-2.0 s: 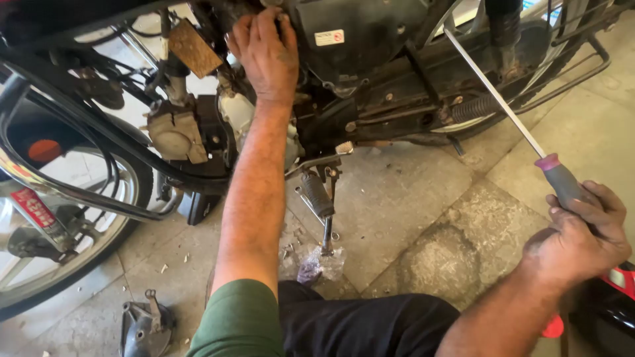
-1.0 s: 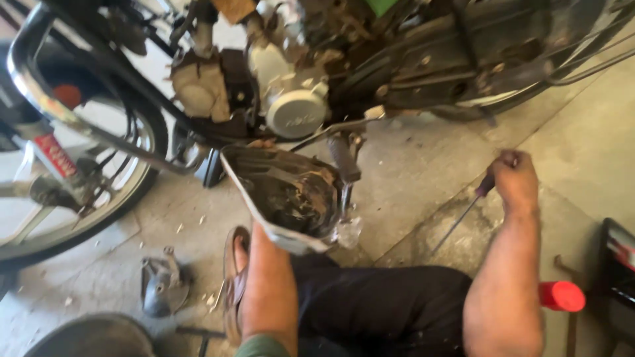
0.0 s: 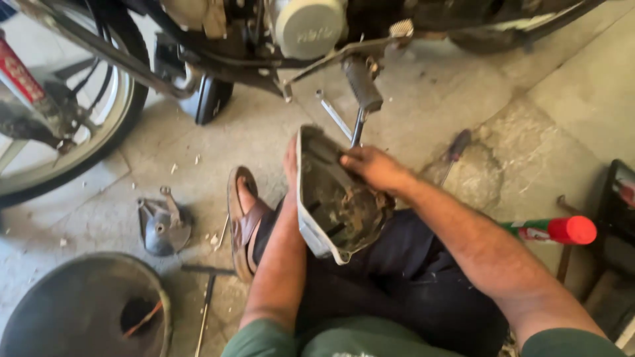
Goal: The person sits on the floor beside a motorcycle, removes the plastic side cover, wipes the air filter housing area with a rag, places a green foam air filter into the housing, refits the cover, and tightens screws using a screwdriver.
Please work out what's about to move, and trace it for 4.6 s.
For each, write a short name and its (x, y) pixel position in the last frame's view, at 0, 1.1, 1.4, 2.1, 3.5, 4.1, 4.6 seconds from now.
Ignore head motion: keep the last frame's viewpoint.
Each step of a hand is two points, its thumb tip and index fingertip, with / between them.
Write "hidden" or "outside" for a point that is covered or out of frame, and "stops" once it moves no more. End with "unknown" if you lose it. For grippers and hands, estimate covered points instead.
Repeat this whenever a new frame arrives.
black plastic air filter cover: (339, 196) (358, 213) (357, 213) (364, 205) (261, 146) (269, 148) (271, 147)
left hand: (312, 140)/(314, 127) (331, 159)/(336, 149) (329, 154)/(337, 154) (325, 147)/(335, 149) (230, 148)/(222, 144) (236, 151)/(236, 176) (246, 144)/(237, 174)
right hand: (341, 160)/(341, 167) (344, 164)/(353, 154) (341, 162)/(348, 152) (344, 162)/(351, 154) (351, 163)/(364, 150) outside unknown

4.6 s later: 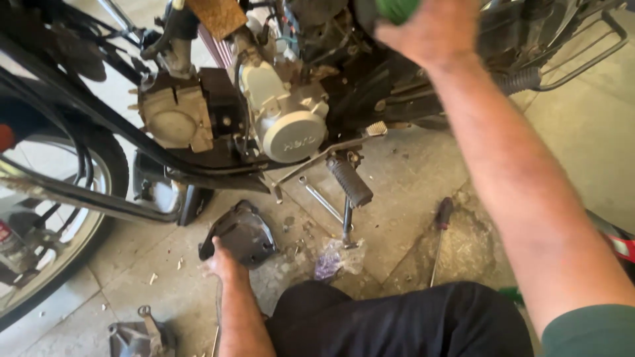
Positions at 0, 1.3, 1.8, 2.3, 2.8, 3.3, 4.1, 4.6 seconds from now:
black plastic air filter cover: (241, 236) (227, 251) stops
green pleated air filter with black frame: hidden (408, 213) (388, 196) (397, 181) (384, 213) (396, 200) (419, 186) (393, 208)
left hand: (214, 238)/(204, 271) (374, 230)/(378, 231) (327, 223)/(320, 233) (327, 220)/(320, 228) (329, 220)/(321, 227) (337, 220)/(330, 228) (345, 219)/(337, 224) (348, 216)/(340, 221)

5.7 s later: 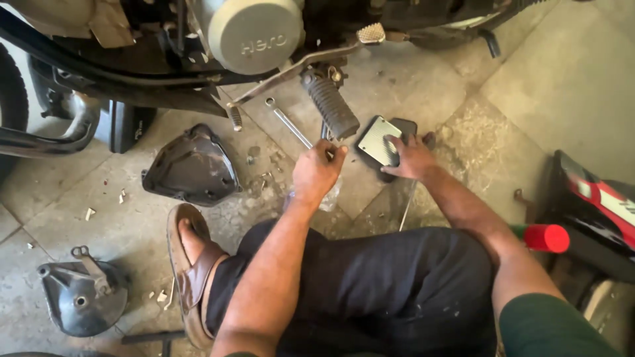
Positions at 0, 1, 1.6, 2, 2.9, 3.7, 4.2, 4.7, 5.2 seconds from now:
green pleated air filter with black frame: (384, 143) (384, 140) (382, 149) (415, 117) (399, 132) (388, 147) (413, 125) (411, 119) (399, 124)
right hand: (386, 171)/(391, 136) (381, 164)/(391, 129) (381, 172)/(388, 137) (391, 157)/(404, 120) (392, 166)/(401, 128) (387, 173)/(393, 137) (396, 158)/(411, 123) (395, 156)/(410, 118) (388, 159)/(398, 122)

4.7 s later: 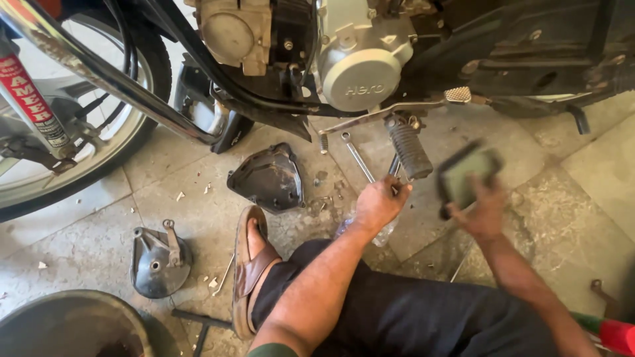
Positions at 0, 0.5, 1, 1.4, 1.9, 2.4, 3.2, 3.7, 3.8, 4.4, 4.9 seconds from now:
green pleated air filter with black frame: (468, 177) (455, 180) (432, 197) (430, 196) (431, 201) (470, 184) (446, 203) (448, 202) (448, 205) (467, 183) (469, 190)
left hand: (410, 188)/(399, 188) (408, 187)/(397, 188) (397, 190)/(386, 191) (396, 191)/(384, 193) (398, 192)/(386, 196) (401, 193)/(390, 196) (408, 193)/(397, 194) stops
right hand: (448, 209)/(468, 175) (441, 211)/(455, 177) (431, 224)/(436, 189) (433, 210)/(452, 177) (429, 226)/(432, 194) (508, 188)/(474, 177) (442, 231)/(452, 199) (444, 226)/(457, 193) (443, 230)/(451, 197) (449, 218)/(463, 183) (450, 220)/(467, 186)

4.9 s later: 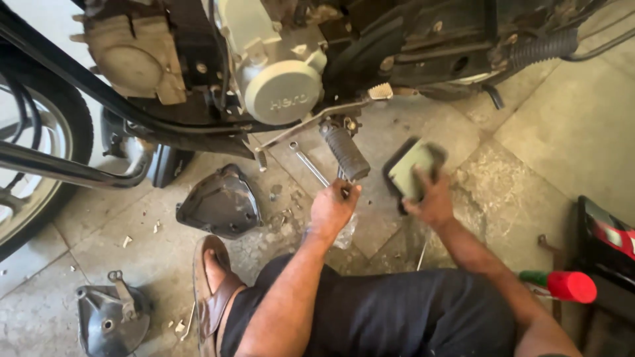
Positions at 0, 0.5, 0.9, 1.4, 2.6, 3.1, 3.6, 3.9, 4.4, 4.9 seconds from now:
green pleated air filter with black frame: (414, 171) (397, 189) (391, 186) (401, 189) (414, 165) (415, 165) (409, 173) (395, 187) (397, 180) (406, 155)
left hand: (358, 187)/(349, 188) (359, 187)/(350, 189) (356, 187)/(346, 191) (348, 185)/(339, 188) (342, 181)/(332, 178) (344, 180)/(334, 178) (343, 182)/(335, 179) (341, 182)/(333, 178) (340, 185)/(333, 180) (336, 185)/(330, 181)
right hand: (403, 202)/(411, 168) (397, 212)/(403, 178) (392, 211)/(400, 176) (401, 211)/(406, 177) (396, 196)/(407, 162) (400, 196)/(412, 162) (399, 197)/(410, 164) (394, 210)/(398, 177) (396, 204)/(400, 171) (402, 185)/(415, 154)

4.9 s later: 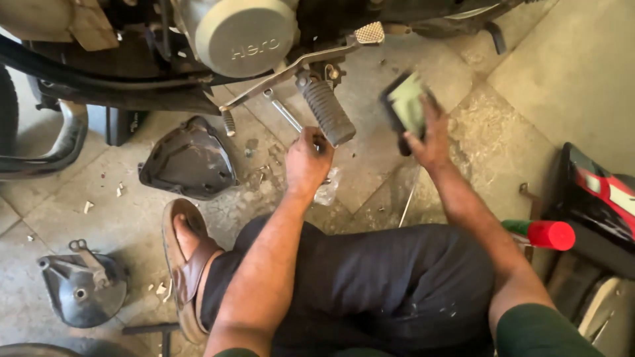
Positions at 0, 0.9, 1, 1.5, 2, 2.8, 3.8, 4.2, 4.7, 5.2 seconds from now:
green pleated air filter with black frame: (410, 106) (413, 101) (409, 108) (386, 136) (427, 111) (383, 136) (416, 95) (379, 130) (379, 134) (385, 125)
right hand: (402, 141)/(421, 106) (400, 138)/(422, 98) (393, 150)/(411, 110) (386, 164)/(387, 129) (472, 105)/(430, 100) (382, 162)/(382, 127) (392, 135)/(413, 93) (378, 157)/(382, 122) (374, 162)/(380, 127) (379, 154)/(387, 121)

